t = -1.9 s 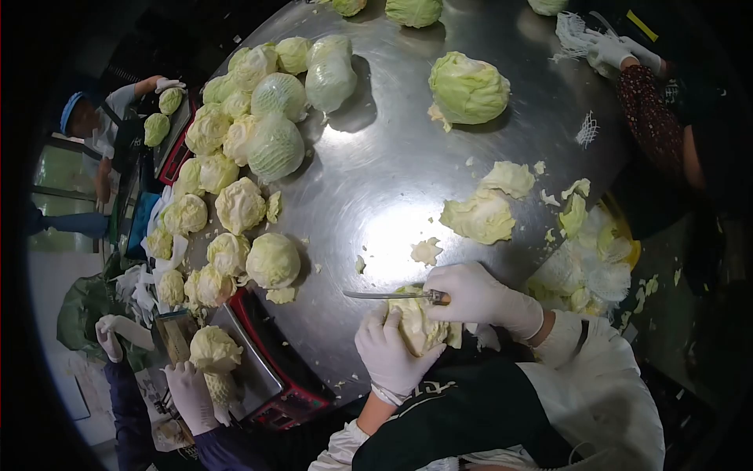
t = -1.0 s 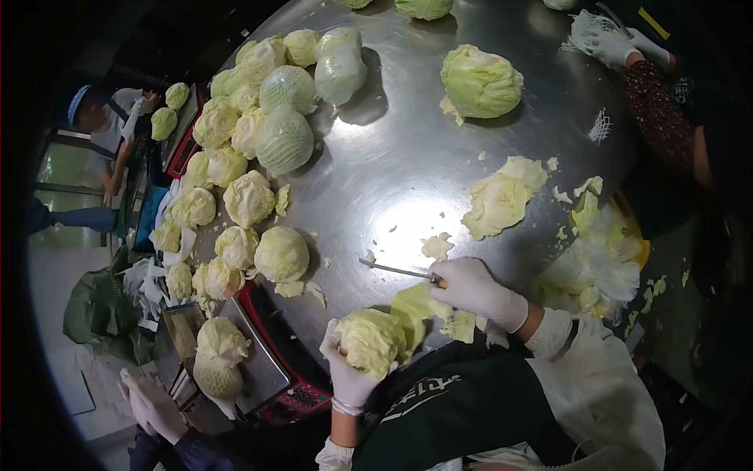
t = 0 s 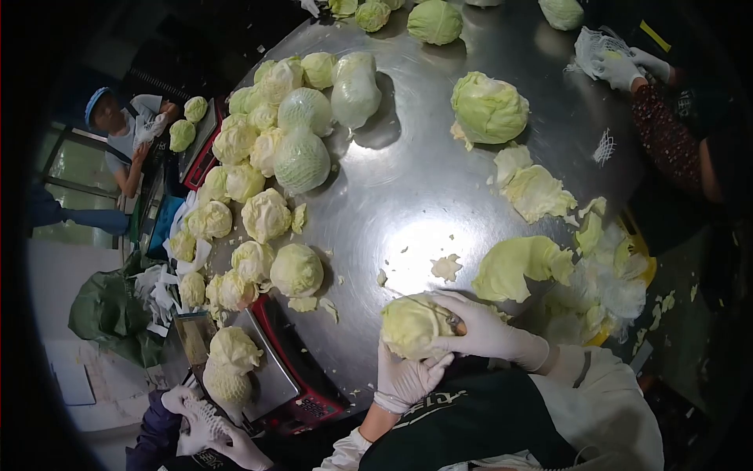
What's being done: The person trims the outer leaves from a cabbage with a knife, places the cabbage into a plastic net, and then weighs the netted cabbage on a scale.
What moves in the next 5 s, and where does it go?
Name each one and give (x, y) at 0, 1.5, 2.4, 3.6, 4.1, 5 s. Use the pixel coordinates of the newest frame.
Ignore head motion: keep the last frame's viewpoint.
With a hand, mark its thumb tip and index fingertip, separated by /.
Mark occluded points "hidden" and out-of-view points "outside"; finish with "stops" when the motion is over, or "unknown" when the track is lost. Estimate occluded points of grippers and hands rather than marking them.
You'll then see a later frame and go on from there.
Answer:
curved knife with wooden handle: (445, 316) (466, 234) (549, 197) (433, 324) (435, 317) (384, 334)
small pale cabbage: (416, 327) (220, 255) (233, 225) stops
large green cabbage: (489, 108) (489, 108) (475, 186) (405, 336) (407, 328) (379, 351)
left hand: (386, 332)/(438, 330) (195, 264)/(209, 243) (370, 207)/(349, 182) (400, 343)/(373, 327) (399, 328)/(374, 316) (344, 362)/(340, 331)
right hand: (438, 338)/(432, 293) (486, 281)/(473, 244) (531, 213)/(536, 194) (465, 351)/(464, 330) (458, 338)/(465, 327) (413, 340)/(397, 307)

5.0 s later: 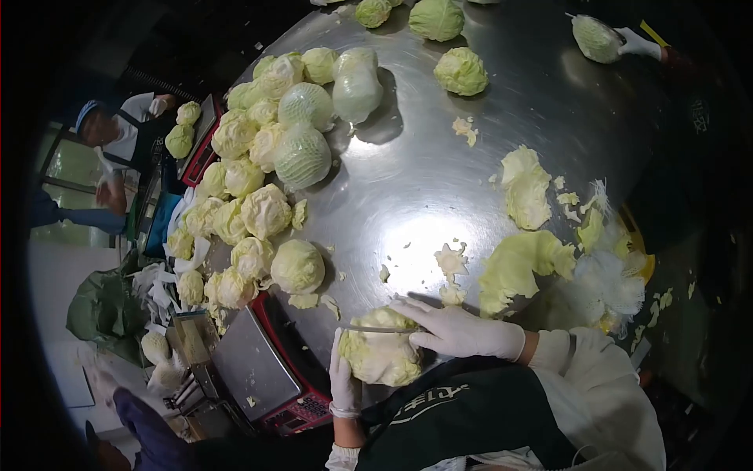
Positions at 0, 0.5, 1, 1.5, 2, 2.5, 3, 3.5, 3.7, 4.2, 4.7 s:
curved knife with wooden handle: (388, 330) (371, 324) (385, 314) (399, 304) (414, 325) (410, 315) (398, 324) (385, 333) (413, 289) (385, 322) (397, 298)
large green cabbage: (382, 347) (377, 344) (382, 345) (375, 340) (405, 330) (407, 327) (386, 351) (387, 345) (386, 346) (389, 348) (392, 335)
ruffled cabbage leaf: hidden hidden (403, 258) (455, 159) stops
left hand: (348, 359)/(343, 328) (390, 344)/(345, 326) (365, 368)/(340, 334) (385, 360)/(331, 327) (426, 348)/(376, 325) (426, 347)/(380, 324) (400, 380)/(352, 346) (415, 363)/(363, 341) (406, 367)/(355, 347) (415, 365)/(362, 345) (406, 363)/(360, 336)
right hand: (418, 335)/(401, 303) (397, 322)/(386, 296) (428, 240)/(425, 232) (437, 307)/(427, 274) (447, 335)/(433, 303) (446, 326)/(443, 315) (452, 231)/(449, 218) (424, 336)/(407, 310) (433, 308)/(423, 292) (416, 333)/(400, 312) (414, 333)/(405, 286)

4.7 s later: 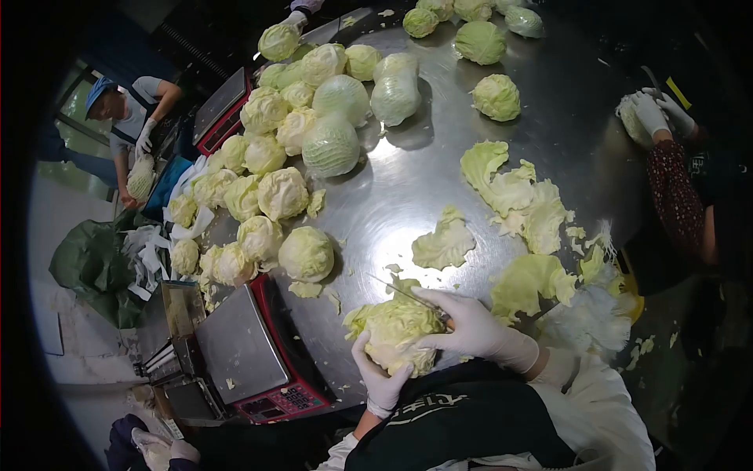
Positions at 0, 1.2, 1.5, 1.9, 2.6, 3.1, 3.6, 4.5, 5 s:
curved knife with wooden handle: (414, 298) (391, 316) (372, 327) (394, 322) (370, 336) (399, 282) (361, 332) (376, 334) (390, 309)
large green cabbage: (400, 334) (366, 355) (365, 366) (354, 369) (363, 364) (361, 360) (364, 363) (384, 372) (392, 342)
left hand: (410, 364)/(365, 332) (379, 377)/(334, 340) (371, 378)/(336, 350) (349, 376)/(331, 353) (361, 368)/(343, 344) (350, 367)/(340, 347) (365, 366)/(343, 345) (387, 377)/(365, 350) (424, 366)/(367, 330)
right hand: (425, 334)/(423, 288) (401, 357)/(392, 325) (379, 357)/(383, 326) (397, 331)/(398, 320) (395, 362)/(383, 336) (414, 317)/(403, 296) (386, 366)/(379, 335) (406, 366)/(403, 343) (409, 343)/(404, 309)

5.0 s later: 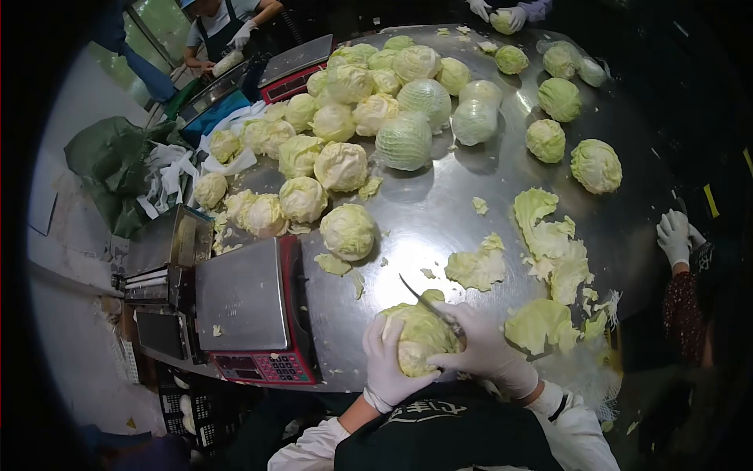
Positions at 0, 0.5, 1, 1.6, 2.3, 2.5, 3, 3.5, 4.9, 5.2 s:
curved knife with wooden handle: (432, 307) (492, 269) (434, 318) (513, 285) (452, 331) (449, 344) (441, 317) hidden (497, 312) (520, 286)
large green cabbage: (420, 339) (399, 342) (407, 352) (398, 353) (450, 331) (453, 327) (450, 326) (423, 336) (429, 334) (452, 325)
left hand: (436, 371)/(400, 320) (417, 374)/(367, 328) (408, 378)/(374, 329) (357, 361)/(386, 329) (444, 358)/(417, 320) (445, 356)/(419, 320) (446, 358)/(423, 331) (421, 363)/(378, 326) (415, 345)/(386, 320) (437, 352)/(407, 309)
right hand: (439, 343)/(445, 311) (488, 301)/(497, 281) (431, 339)/(435, 326) (497, 295)/(504, 273) (472, 357)/(469, 325) (468, 366)/(467, 335) (471, 333)/(468, 322) (492, 315)/(505, 280) (484, 321)/(483, 313) (503, 306)/(512, 281)

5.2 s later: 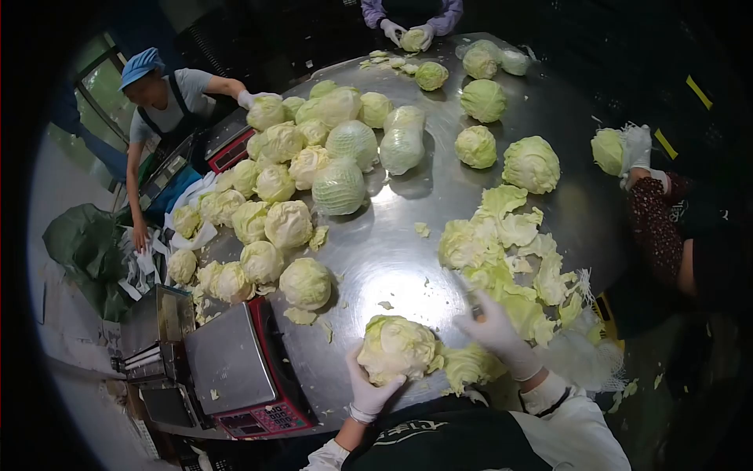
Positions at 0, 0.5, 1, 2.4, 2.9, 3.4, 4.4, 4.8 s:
curved knife with wooden handle: (468, 297) (427, 336) (473, 307) (451, 349) (486, 307) (499, 172) (581, 316) (509, 332)
large green cabbage: (398, 350) (404, 359) (368, 365) (255, 277) (211, 240) stops
crinkled light green cabbage: (531, 165) (531, 165) (531, 165) (531, 165) (531, 165) (531, 165) (531, 165) (443, 186)
left hand: (404, 376)/(367, 343) (421, 380)/(380, 340) (373, 387)/(343, 347) (212, 295)/(239, 272) (357, 324)/(319, 279) (469, 342)/(438, 286) (535, 286)/(543, 258) (465, 208)/(452, 155)
right hand: (456, 320)/(461, 294) (426, 359)/(429, 343) (479, 333)/(478, 318) (447, 378)/(443, 370) (483, 326)/(487, 313) (491, 195)/(495, 194) (581, 341)/(581, 333) (536, 353)/(530, 336)

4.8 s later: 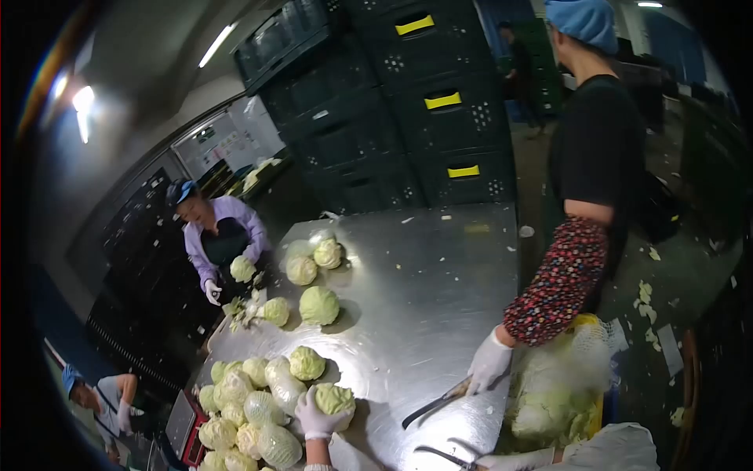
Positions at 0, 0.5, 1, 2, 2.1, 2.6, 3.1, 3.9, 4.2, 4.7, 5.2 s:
curved knife with wooden handle: (447, 458) (461, 463) outside outside outside outside outside outside outside outside outside
crinkled light green cabbage: (332, 405) outside outside outside outside outside outside outside outside outside outside
left hand: (351, 413)/(314, 388) outside outside outside outside outside outside outside outside outside outside
right hand: (480, 453)/(470, 444) outside/(471, 468) outside outside outside outside outside outside outside outside outside

